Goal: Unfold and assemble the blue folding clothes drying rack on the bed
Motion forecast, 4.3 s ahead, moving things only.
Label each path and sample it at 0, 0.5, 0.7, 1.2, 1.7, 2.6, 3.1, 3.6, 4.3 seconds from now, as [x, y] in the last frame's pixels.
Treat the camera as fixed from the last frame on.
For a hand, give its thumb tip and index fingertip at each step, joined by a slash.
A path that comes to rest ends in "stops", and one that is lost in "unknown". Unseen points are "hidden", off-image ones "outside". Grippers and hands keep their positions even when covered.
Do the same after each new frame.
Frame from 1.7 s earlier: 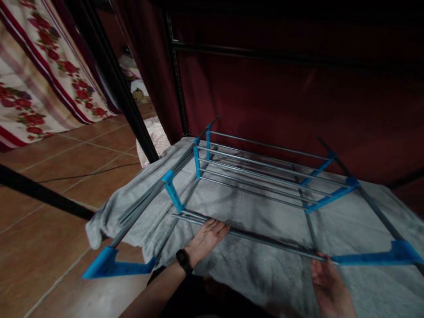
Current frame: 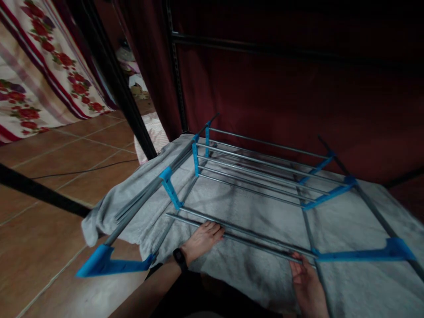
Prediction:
grey metal rod: [238, 240] [234, 231] [234, 228] [240, 225] [241, 224] [245, 230] [245, 232] [246, 230] [243, 228]
left hand: [220, 237]/[224, 232] [218, 231]/[225, 227] [223, 229]/[230, 226] [231, 225]/[235, 222] [233, 224]/[237, 221] [235, 228]/[237, 224] [236, 231]/[237, 225] [237, 232]/[237, 226] [214, 227]/[220, 218]
right hand: [302, 259]/[301, 255] [309, 253]/[305, 252] [317, 249]/[311, 249] [322, 246]/[318, 248] [326, 248]/[321, 248] [323, 260]/[334, 253] unknown

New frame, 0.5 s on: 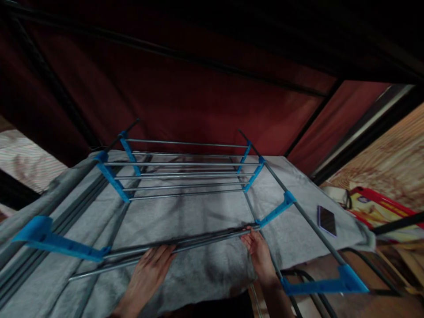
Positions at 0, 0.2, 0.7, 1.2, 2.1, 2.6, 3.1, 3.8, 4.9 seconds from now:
grey metal rod: [187, 248] [185, 246] [191, 239] [191, 238] [197, 241] stops
left hand: [168, 259]/[176, 250] [173, 254]/[181, 245] [180, 245]/[185, 238] [182, 243]/[187, 237] [186, 246]/[188, 239] [188, 248]/[189, 240] [188, 249]/[189, 242] [157, 260]/[163, 245] [71, 257]/[82, 253]
right hand: [252, 231]/[250, 231] [256, 225]/[253, 226] [258, 220]/[257, 222] [260, 220]/[259, 222] [262, 230]/[268, 220] unknown

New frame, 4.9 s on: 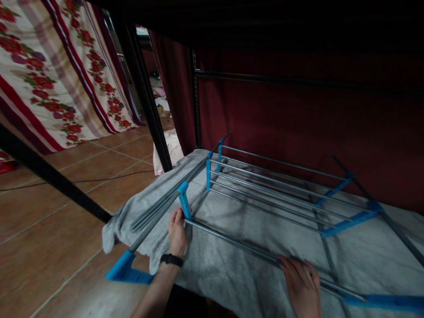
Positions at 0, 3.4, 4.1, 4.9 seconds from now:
right hand: [286, 271]/[278, 260] [195, 219]/[189, 216] [193, 218]/[190, 215] [235, 261]/[226, 243]

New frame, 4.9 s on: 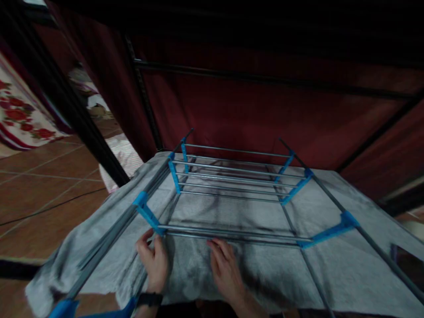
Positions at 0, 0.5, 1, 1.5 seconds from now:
left hand: [157, 236]/[153, 232] [206, 240]/[210, 233] [209, 240]/[210, 233] [210, 240]/[211, 234]
right hand: [215, 256]/[204, 243] [306, 258]/[314, 247] [301, 251]/[303, 242] [300, 248]/[302, 247]

